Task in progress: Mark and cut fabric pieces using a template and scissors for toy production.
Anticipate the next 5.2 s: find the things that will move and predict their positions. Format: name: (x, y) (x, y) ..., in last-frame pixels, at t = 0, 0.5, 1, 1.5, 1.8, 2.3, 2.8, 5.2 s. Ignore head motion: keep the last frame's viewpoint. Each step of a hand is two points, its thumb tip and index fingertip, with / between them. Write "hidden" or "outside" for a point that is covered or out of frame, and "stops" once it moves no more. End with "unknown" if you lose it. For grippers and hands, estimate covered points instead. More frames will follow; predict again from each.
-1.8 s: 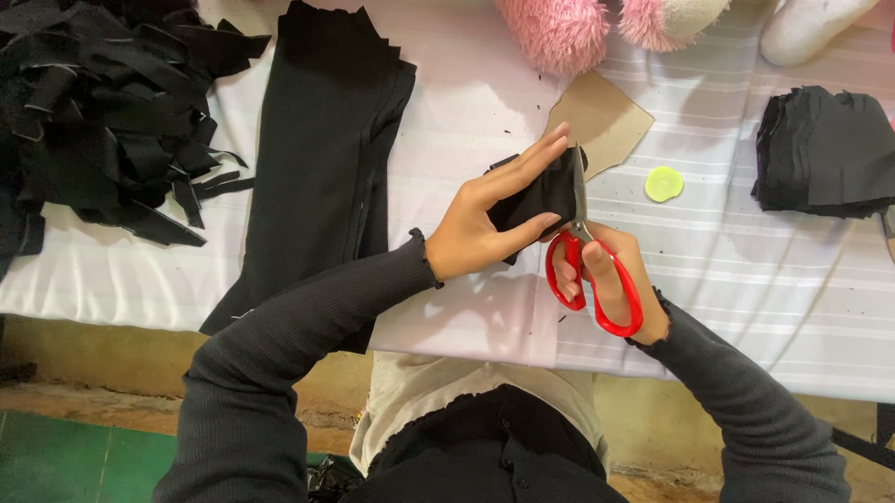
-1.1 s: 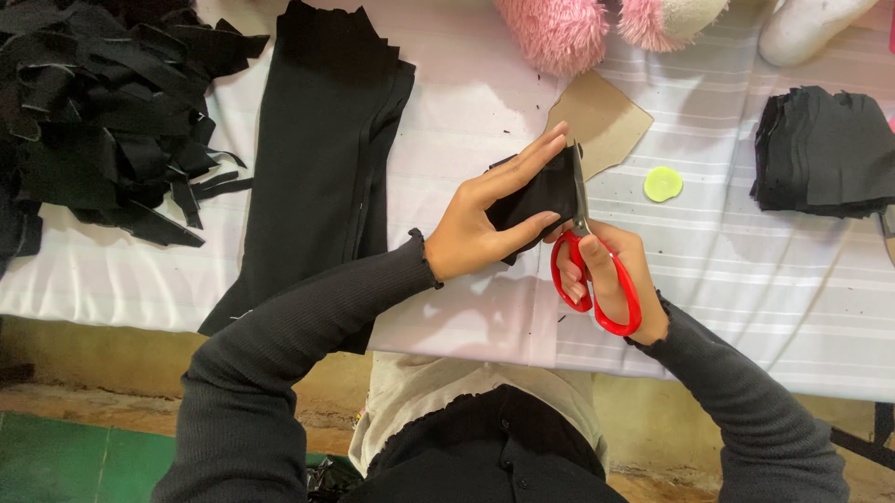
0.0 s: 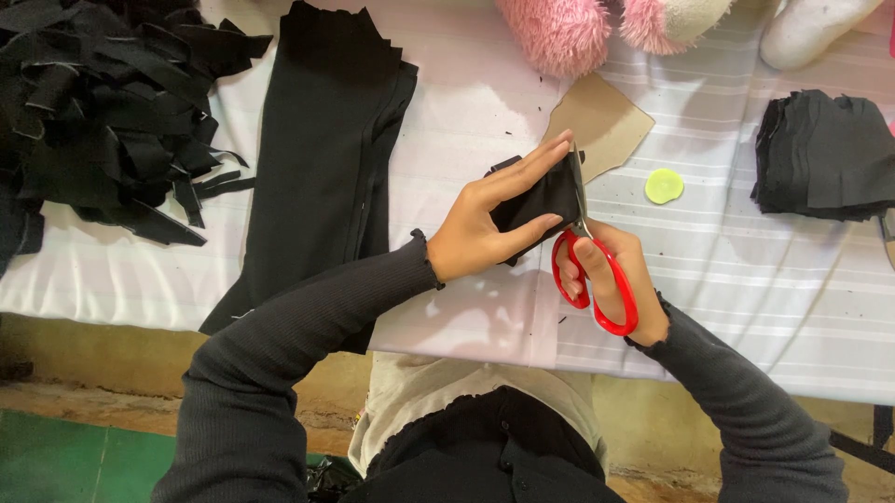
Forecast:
red-handled scissors: (587, 243) (588, 243) (588, 243) (573, 226) (594, 195) (587, 211) stops
small black fabric cutout: (544, 194) (545, 196) (547, 196) (544, 172) (572, 202) (569, 225) (561, 245) hidden
left hand: (562, 218)/(567, 143) (563, 217)/(568, 142) (562, 218)/(567, 141) (531, 175)/(526, 107) (553, 206)/(559, 141) (538, 199)/(569, 182) (549, 221)/(575, 180) (537, 220)/(564, 189)
right hand: (579, 235)/(565, 274) (583, 230)/(569, 275) (580, 231)/(564, 264) (558, 227)/(576, 187) (576, 226)/(580, 193) (552, 259)/(573, 205) (554, 254)/(553, 212) unknown

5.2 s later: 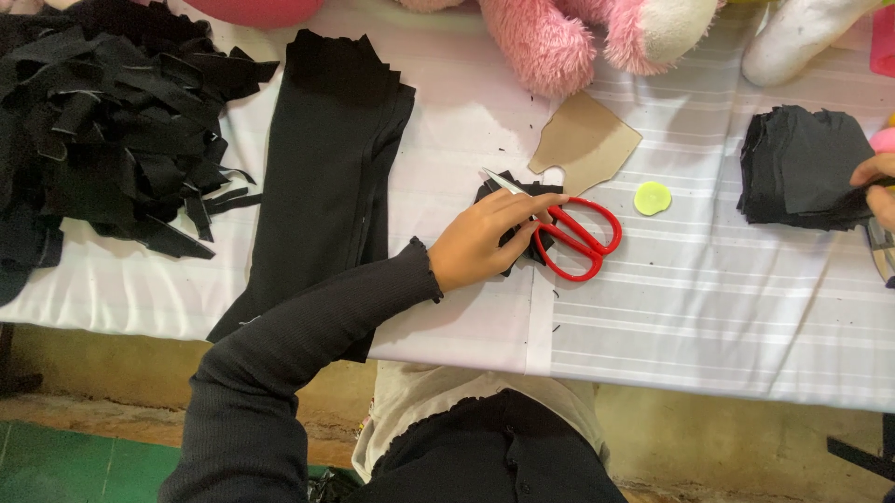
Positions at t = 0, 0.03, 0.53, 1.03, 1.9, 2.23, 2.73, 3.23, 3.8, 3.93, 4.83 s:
red-handled scissors: (557, 224) (557, 224) (557, 224) (559, 216) (600, 176) (583, 188) (569, 192) (573, 188) (585, 171) (586, 170) (578, 169)
black fabric offcuts: (517, 224) (517, 224) (517, 224) (531, 217) (543, 212) (446, 219) hidden hidden hidden hidden hidden
long curved black fabric piece: (323, 182) (323, 182) (323, 182) (323, 182) (323, 182) (323, 182) (323, 182) (337, 192) (336, 179) (337, 161) (553, 264)
left hand: (536, 226)/(562, 196) (537, 225)/(562, 197) (539, 235)/(546, 182) (527, 235)/(533, 174) (511, 227)/(556, 209) (409, 185)/(424, 191) (195, 101)/(195, 76) (351, 188)/(340, 183) (335, 169)/(331, 176) (329, 148)/(324, 153) (510, 262)/(576, 215)

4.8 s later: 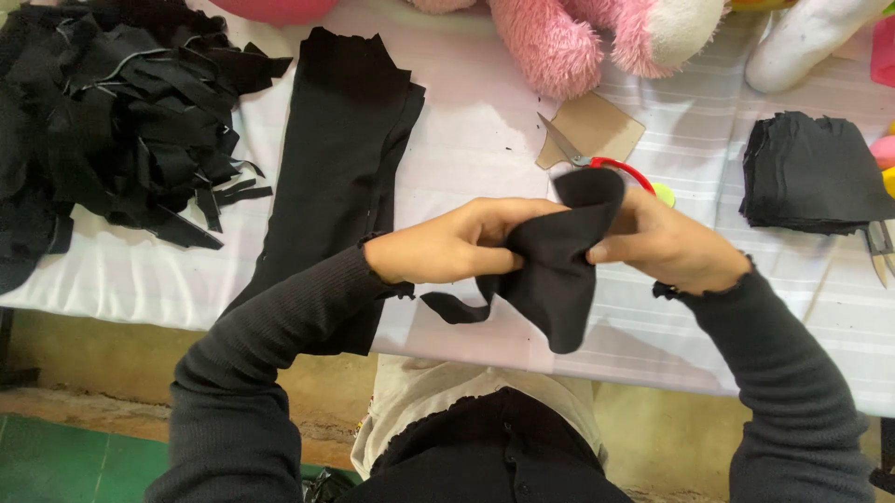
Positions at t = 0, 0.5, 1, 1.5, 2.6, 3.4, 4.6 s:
long curved black fabric piece: (554, 261) (576, 227) (591, 253) (571, 290) (484, 172) (484, 190) (484, 168)
cardboard vest-shaped template: (594, 134) (594, 134) (594, 134) (594, 134) (594, 134) (587, 127) (545, 167)
left hand: (512, 259)/(577, 215) (458, 281)/(490, 284) (522, 272)/(555, 203) (558, 270)/(544, 270) (447, 297)/(458, 294) (508, 398)/(542, 340) (492, 210)/(495, 161)
right hand: (587, 251)/(567, 212) (679, 163)/(655, 166) (628, 237)/(615, 204) (640, 339)/(668, 325) (566, 283)/(541, 276) (584, 147)/(601, 94) (588, 199)/(581, 153)

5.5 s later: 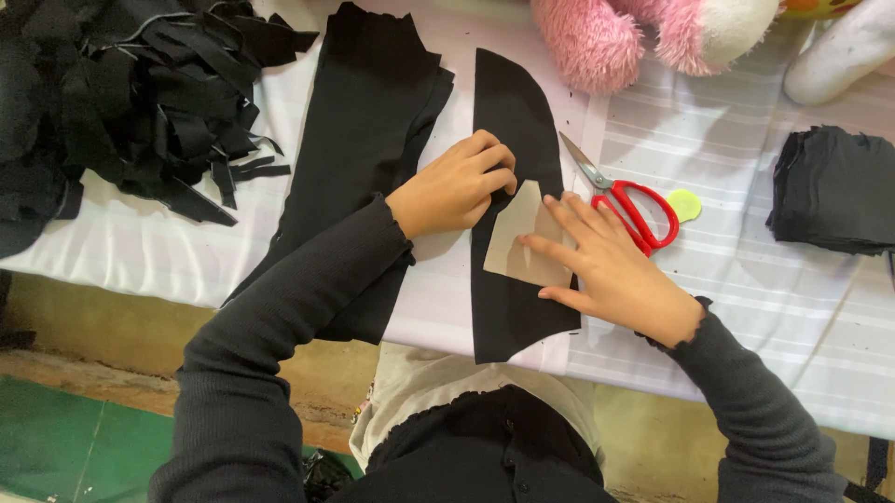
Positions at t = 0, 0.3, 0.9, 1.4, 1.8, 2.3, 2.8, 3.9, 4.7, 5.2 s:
cardboard vest-shaped template: (531, 242) (528, 253) (536, 285) (537, 291) (550, 226) (508, 165) (525, 183) (523, 273) (526, 276) (537, 274)
left hand: (489, 184)/(505, 188) (505, 196)/(515, 182) (505, 216)/(526, 217) (520, 207)/(548, 195) (518, 195)/(534, 183) (486, 137)/(490, 143) (502, 152)/(504, 156) (500, 236)/(506, 222) (499, 242)/(521, 229) (505, 238)/(516, 247)
right hand: (539, 294)/(527, 242) (544, 292)/(521, 241) (536, 319)/(528, 217) (559, 281)/(550, 275) (609, 204)/(578, 175) (546, 292)/(538, 291) (547, 234)/(545, 207) (550, 280)/(571, 271) (554, 282)/(578, 274) (689, 208)/(688, 190)

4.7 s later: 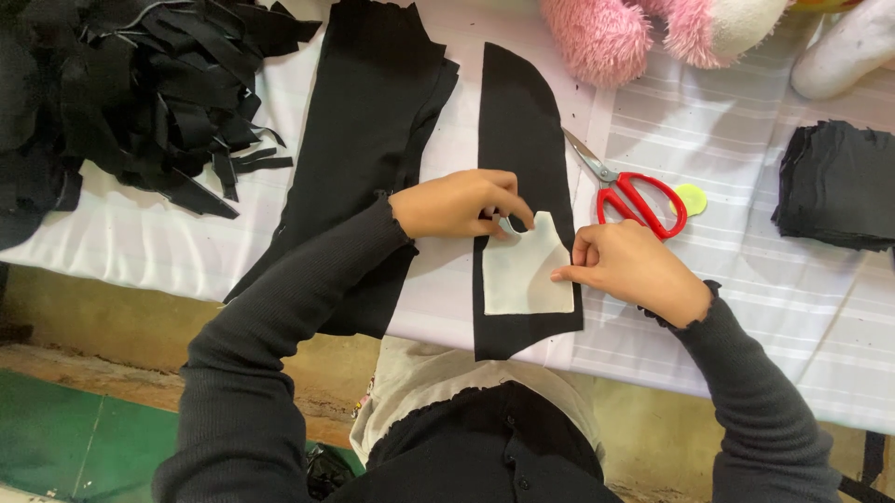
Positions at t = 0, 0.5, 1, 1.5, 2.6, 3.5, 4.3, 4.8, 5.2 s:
yellow-green tailor's chalk: (689, 200) (693, 194) (695, 201) (653, 174) (566, 204) (585, 250) (596, 296) (588, 298) (588, 300)
left hand: (501, 238)/(523, 224) (508, 233)/(518, 242) (529, 305)/(529, 259) (534, 308)/(527, 260) (537, 320)/(559, 262) (540, 322)/(564, 263) (537, 323)/(563, 266) (544, 316)/(562, 266) (543, 315)/(563, 266)
right hand: (556, 277)/(580, 270) (692, 205)/(692, 187) (693, 217)/(705, 194) (646, 183)/(642, 168) (560, 204)/(567, 210) (587, 244)/(592, 262) (598, 291)/(603, 304) (585, 293)/(592, 305) (587, 295)/(594, 307)

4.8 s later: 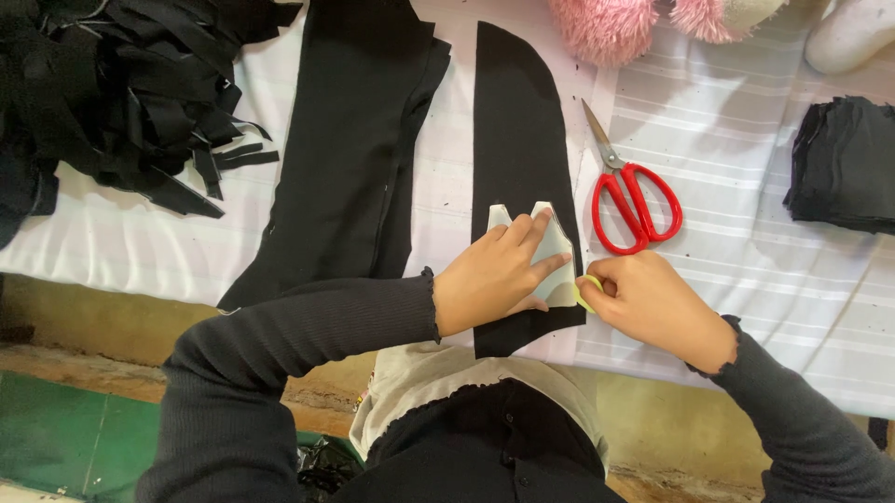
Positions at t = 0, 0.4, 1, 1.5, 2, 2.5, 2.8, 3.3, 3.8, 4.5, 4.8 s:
yellow-green tailor's chalk: (587, 291) (588, 292) (569, 190) (540, 195) (533, 198) (540, 199) (534, 206) (525, 219) (531, 201) (511, 205) (504, 202)
left hand: (543, 309)/(561, 257) (542, 308)/(562, 257) (542, 308)/(561, 258) (538, 309)/(559, 258) (539, 310)/(558, 258) (540, 307)/(557, 259) (537, 307)/(554, 259) (536, 306)/(553, 260) (537, 307)/(553, 255) (524, 310)/(501, 245) (526, 313)/(503, 246)
right hand: (585, 284)/(592, 296) (587, 286)/(595, 298) (571, 196)/(564, 184) (549, 195)/(541, 183) (553, 200)/(538, 185) (563, 194)/(549, 188) (554, 202)/(538, 200) (542, 228)/(533, 229) (539, 204)/(530, 190) (512, 203)/(510, 197) (504, 199)/(504, 196)

